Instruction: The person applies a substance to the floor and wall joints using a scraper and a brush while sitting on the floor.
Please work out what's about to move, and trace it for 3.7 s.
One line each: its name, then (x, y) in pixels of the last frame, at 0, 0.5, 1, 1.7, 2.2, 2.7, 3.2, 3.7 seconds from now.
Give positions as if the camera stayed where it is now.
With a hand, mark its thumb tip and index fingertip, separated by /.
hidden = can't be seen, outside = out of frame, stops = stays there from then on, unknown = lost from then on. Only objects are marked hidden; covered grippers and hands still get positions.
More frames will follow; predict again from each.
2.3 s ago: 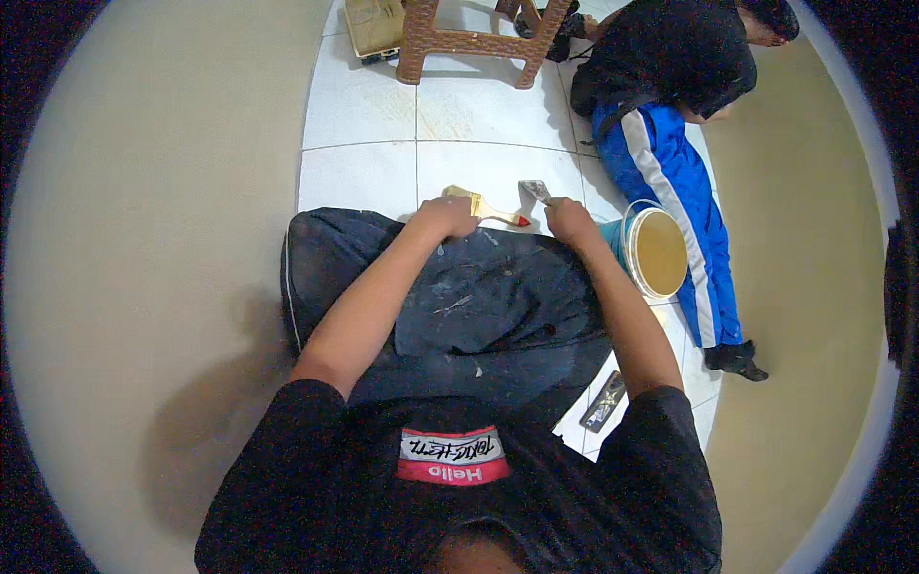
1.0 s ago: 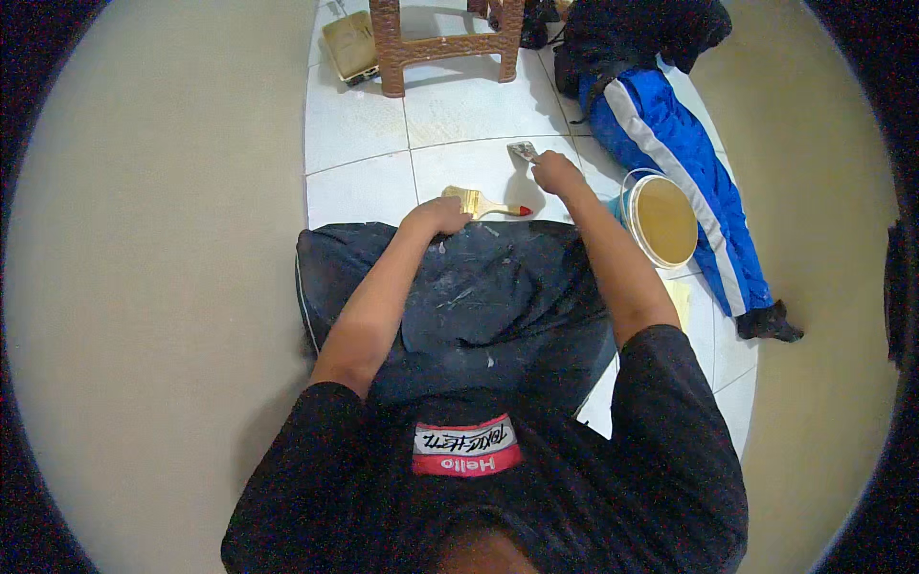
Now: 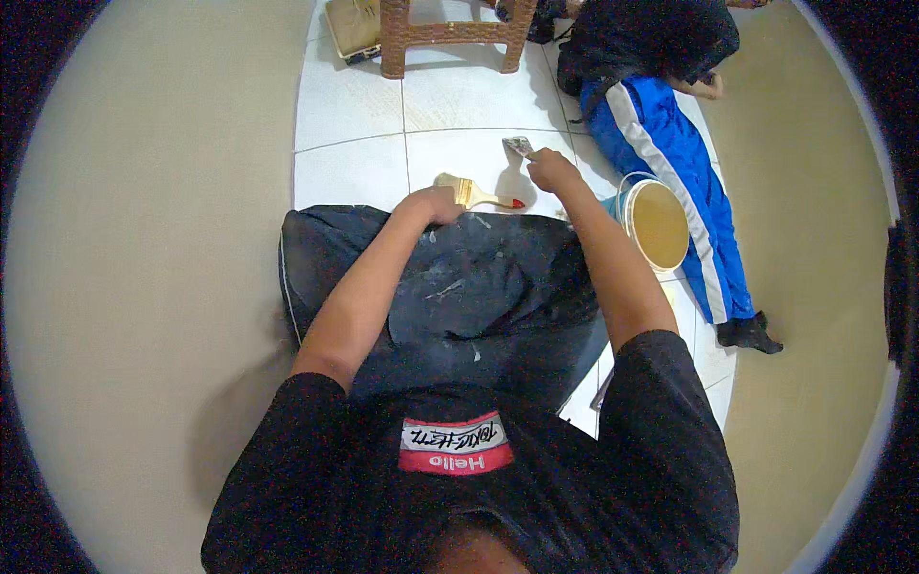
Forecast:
paint-stained metal scraper: (526, 152) (526, 148) (529, 156) (524, 153) (521, 145) (513, 153) (502, 161) (479, 151)
left hand: (464, 209)/(447, 207) (465, 185)/(451, 187) (472, 177)/(457, 180) (468, 185)/(453, 188) (468, 192)/(457, 192) (462, 194)/(454, 195) (450, 147)/(437, 161) (425, 135)/(416, 150)
right hand: (532, 166)/(533, 160) (534, 158)/(537, 157) (538, 169)/(540, 165) (529, 165)/(529, 160) (526, 161)/(526, 156) (522, 167)/(527, 164) (507, 175)/(514, 171) (483, 167)/(488, 163)

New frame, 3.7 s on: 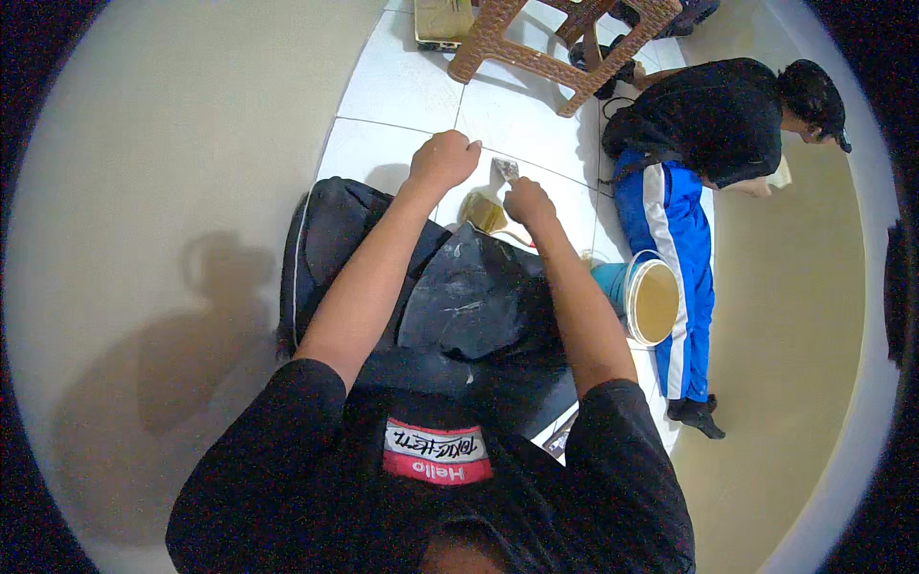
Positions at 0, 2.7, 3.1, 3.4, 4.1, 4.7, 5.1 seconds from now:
paint-stained metal scraper: (511, 177) (458, 136) (379, 86) (389, 75) (389, 68) stops
paintbrush with red-tipped handle: (494, 220) (494, 220) (472, 196) (454, 174) (453, 127) (435, 101) (506, 154)
left hand: (477, 146)/(460, 157) (465, 146)/(463, 160) (388, 92)/(392, 99) (397, 80)/(396, 91) stops
right hand: (511, 193)/(514, 191) (467, 170)/(494, 134) (469, 215)/(487, 202) (470, 199)/(475, 181) (469, 152)/(484, 151) (453, 125)/(467, 128) (512, 173)/(532, 178)

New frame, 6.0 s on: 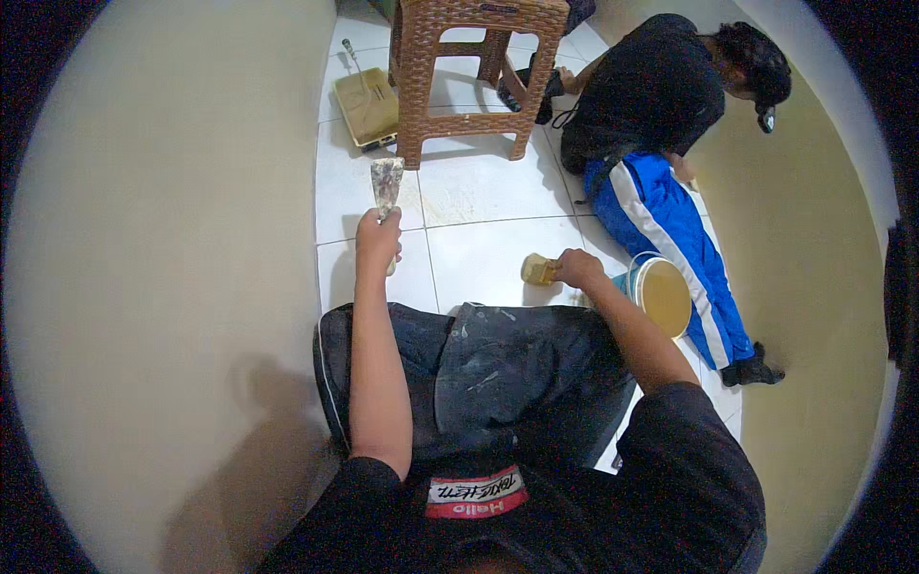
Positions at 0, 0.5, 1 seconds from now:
paint-stained metal scraper: (386, 204) (394, 209) (419, 224)
paintbrush with red-tipped handle: (550, 270) (510, 247) (577, 282)
left hand: (402, 207)/(399, 220) (405, 218)/(397, 230) (421, 230)/(412, 246)
right hand: (556, 271)/(564, 264) (513, 253)/(524, 246) (576, 285)/(585, 271)

